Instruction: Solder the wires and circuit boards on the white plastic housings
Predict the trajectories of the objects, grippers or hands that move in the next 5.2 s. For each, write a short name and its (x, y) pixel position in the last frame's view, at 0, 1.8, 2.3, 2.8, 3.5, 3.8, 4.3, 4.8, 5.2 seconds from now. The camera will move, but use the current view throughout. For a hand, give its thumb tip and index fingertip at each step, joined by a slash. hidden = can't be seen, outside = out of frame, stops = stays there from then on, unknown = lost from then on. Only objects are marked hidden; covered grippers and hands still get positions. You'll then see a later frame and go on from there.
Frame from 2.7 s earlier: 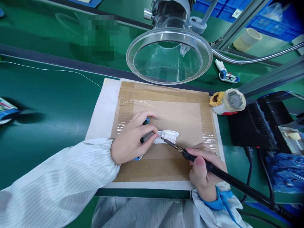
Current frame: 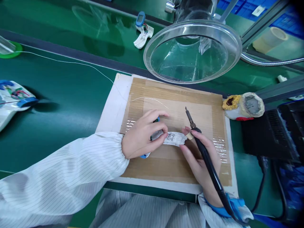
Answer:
black soldering iron: (201, 146) hidden (189, 151) (213, 152) (210, 150) (217, 149) (211, 161) (213, 164) (212, 159)
white plastic housing with circuit board: (165, 137) outside stops
white plastic housing with circuit board: (13, 101) (13, 101) (57, 111) (100, 120) (171, 136) (160, 135) (162, 136) stops
thin silver solder wire: (114, 84) (114, 84) (114, 84) (114, 84) (96, 75) (103, 84) (107, 89) (108, 90) (109, 90)
left hand: (165, 131)/(166, 137) outside unknown

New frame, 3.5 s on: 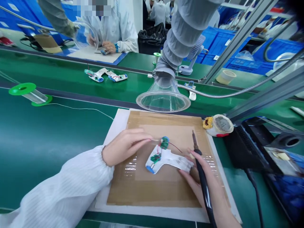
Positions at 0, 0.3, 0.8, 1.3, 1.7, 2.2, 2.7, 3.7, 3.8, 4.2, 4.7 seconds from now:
black soldering iron: (200, 168) (200, 164) (197, 177) (197, 178) (196, 173) (195, 174) (198, 163) (197, 175) (198, 176) (196, 174) (188, 167)
white plastic housing with circuit board: (166, 158) (156, 158) (158, 158) (159, 157) (158, 157) (158, 157) (157, 157) (162, 154) stops
thin silver solder wire: (107, 115) (111, 119) (112, 122) (112, 122) (113, 122) (113, 122) (119, 110) stops
left hand: (150, 140)/(155, 142) (157, 149)/(158, 153) (157, 150)/(159, 154) (159, 147)/(160, 150) (159, 147)/(159, 150) (160, 146)/(161, 149) (158, 144)/(159, 148) (158, 150)/(160, 155) stops
right hand: (181, 166)/(186, 150) (188, 161)/(185, 152) (192, 172)/(184, 169) (194, 173)/(184, 170) (190, 168)/(182, 165) (189, 168)/(182, 166) (185, 158)/(186, 148) (189, 170)/(183, 167) (194, 170)/(187, 167) (191, 170)/(185, 168) (173, 159)/(172, 146)

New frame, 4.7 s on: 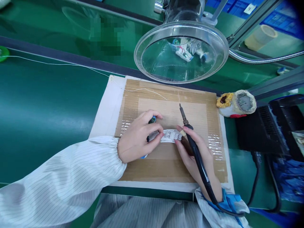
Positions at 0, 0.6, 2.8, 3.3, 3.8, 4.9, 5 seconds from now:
black soldering iron: (195, 149) (207, 152) hidden (233, 137) (228, 158) (215, 149) (220, 148)
white plastic housing with circuit board: (162, 136) (161, 136) hidden hidden (146, 35) stops
white plastic housing with circuit board: (183, 51) (183, 51) hidden hidden (162, 148) (153, 141) (154, 141)
thin silver solder wire: (109, 77) (109, 77) (109, 77) (109, 77) (109, 77) (94, 85) (97, 94)
right hand: (176, 139)/(179, 126) (192, 146)/(190, 136) unknown

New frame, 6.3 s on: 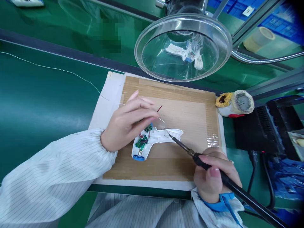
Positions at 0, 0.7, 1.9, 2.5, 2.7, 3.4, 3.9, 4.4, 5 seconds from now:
black soldering iron: (210, 168) (213, 157) (194, 145) (199, 151) (210, 165) (212, 166) (192, 149) (191, 150) (211, 161)
thin silver solder wire: (100, 93) (112, 79) (77, 80) stops
left hand: (151, 116)/(159, 119) (156, 124)/(159, 128) (149, 109)/(149, 116) (160, 132)/(159, 136) (159, 131)/(160, 137) (160, 133)/(160, 139) (159, 133)/(160, 137) (160, 131)/(161, 138) (160, 130)/(160, 136)
right hand: (208, 163)/(195, 158) (213, 153)/(198, 148) (178, 138)/(179, 129) (184, 143)/(183, 133) (209, 164)/(194, 154) (213, 165)/(198, 155) (175, 142)/(177, 131) (175, 142)/(175, 131) (206, 160)/(194, 146)

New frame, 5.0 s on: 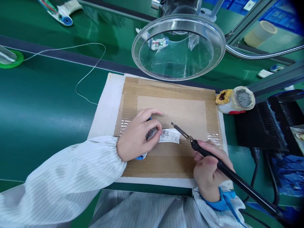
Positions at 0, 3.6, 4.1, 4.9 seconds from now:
black soldering iron: (209, 157) hidden (202, 134) (205, 138)
white plastic housing with circuit board: (161, 136) hidden (175, 39) (175, 39)
white plastic housing with circuit board: (62, 12) hidden (65, 75) (33, 91)
white plastic housing with circuit board: hidden outside outside (85, 76)

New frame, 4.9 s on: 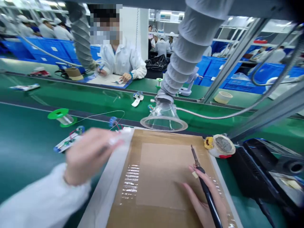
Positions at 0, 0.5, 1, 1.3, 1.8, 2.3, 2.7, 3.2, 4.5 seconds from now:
black soldering iron: (204, 185) (193, 195) (186, 186) (190, 187) (194, 188) (203, 207) (199, 205) (197, 206) (203, 189)
white plastic housing with circuit board: (116, 134) (152, 171) (156, 173) (157, 186) (156, 185) (155, 182) stops
thin silver solder wire: (116, 112) (116, 112) (119, 122) (121, 129) (129, 143) (130, 142) (130, 141) (129, 140) (129, 129)
left hand: (121, 139)/(125, 138) (100, 151)/(113, 151) unknown
right hand: (186, 183)/(192, 170) (173, 199)/(180, 175) (172, 188)/(172, 170) (178, 189)/(174, 170) (179, 187)/(180, 170) (195, 199)/(188, 197) (190, 198)/(184, 196) (189, 199)/(182, 197) (191, 184)/(186, 178)

